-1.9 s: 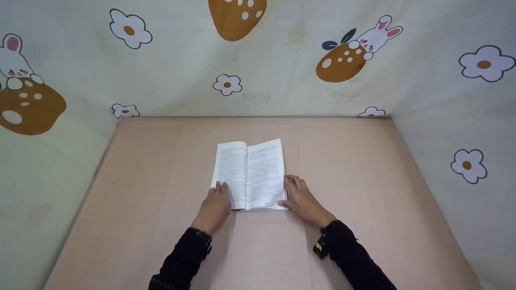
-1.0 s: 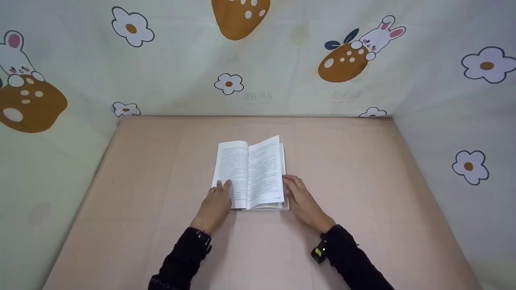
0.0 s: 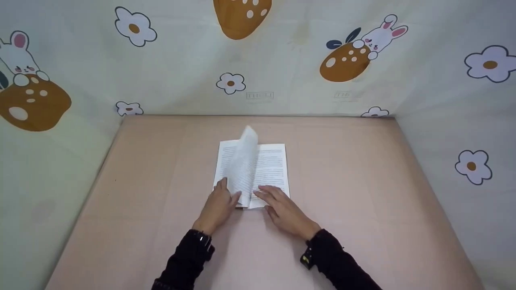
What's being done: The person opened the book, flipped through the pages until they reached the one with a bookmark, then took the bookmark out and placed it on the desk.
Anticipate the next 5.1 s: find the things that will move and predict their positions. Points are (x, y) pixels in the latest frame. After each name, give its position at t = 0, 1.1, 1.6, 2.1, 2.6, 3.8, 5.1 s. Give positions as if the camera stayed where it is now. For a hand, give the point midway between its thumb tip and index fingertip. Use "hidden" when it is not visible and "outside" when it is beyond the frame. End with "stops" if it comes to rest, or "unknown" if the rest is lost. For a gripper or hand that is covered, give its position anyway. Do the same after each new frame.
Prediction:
left hand: (231, 188) (219, 189) (220, 193) (224, 193) (229, 190) stops
right hand: (257, 202) (279, 199) stops

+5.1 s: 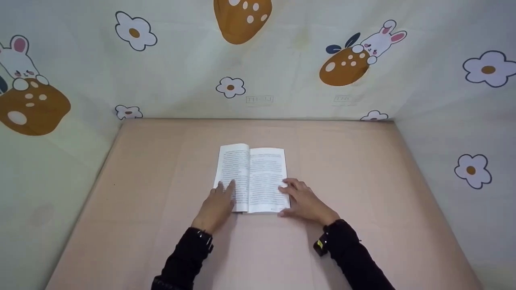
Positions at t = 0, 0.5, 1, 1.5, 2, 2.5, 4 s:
right hand: (276, 204) (276, 203) (276, 203) (277, 204) (282, 200) (276, 204) (268, 196)

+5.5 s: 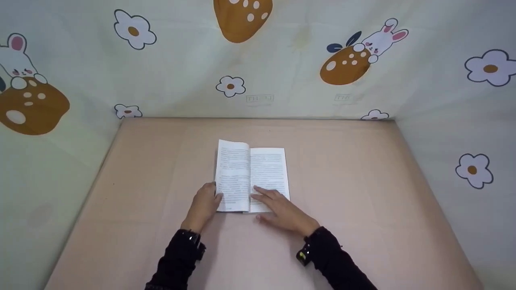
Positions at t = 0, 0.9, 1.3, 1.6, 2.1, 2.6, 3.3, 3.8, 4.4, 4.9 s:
left hand: (216, 193) (219, 195) (221, 192) (232, 192) (238, 196) (240, 199) (239, 195) (222, 187) (215, 194) (220, 192)
right hand: (251, 209) (278, 202) (279, 202) (277, 201) (277, 196) (281, 186) (254, 200) (245, 210) (250, 209) (271, 204)

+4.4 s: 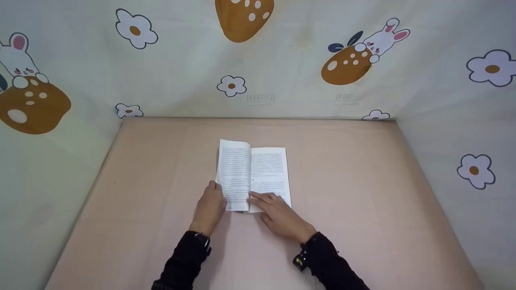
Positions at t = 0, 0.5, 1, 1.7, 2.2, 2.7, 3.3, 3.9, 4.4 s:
right hand: (251, 209) (271, 204) (282, 201) (281, 201) (280, 200) (278, 200) (275, 201) stops

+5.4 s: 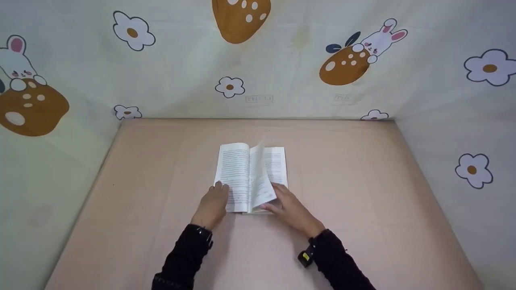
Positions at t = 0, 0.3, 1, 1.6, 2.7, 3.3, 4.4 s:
left hand: (220, 198) (222, 198) (225, 183) (222, 196) (220, 202) stops
right hand: (260, 197) (246, 212) (240, 221) (240, 222) (271, 209) (279, 202) (278, 202)

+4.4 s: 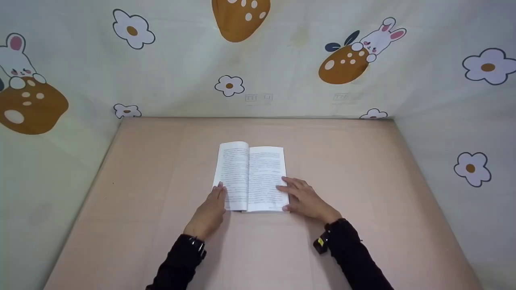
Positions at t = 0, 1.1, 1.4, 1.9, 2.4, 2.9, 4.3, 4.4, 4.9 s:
right hand: (277, 201) (273, 200) (280, 194) (283, 193) (269, 189) (239, 208) (256, 207) (263, 205) (278, 200)

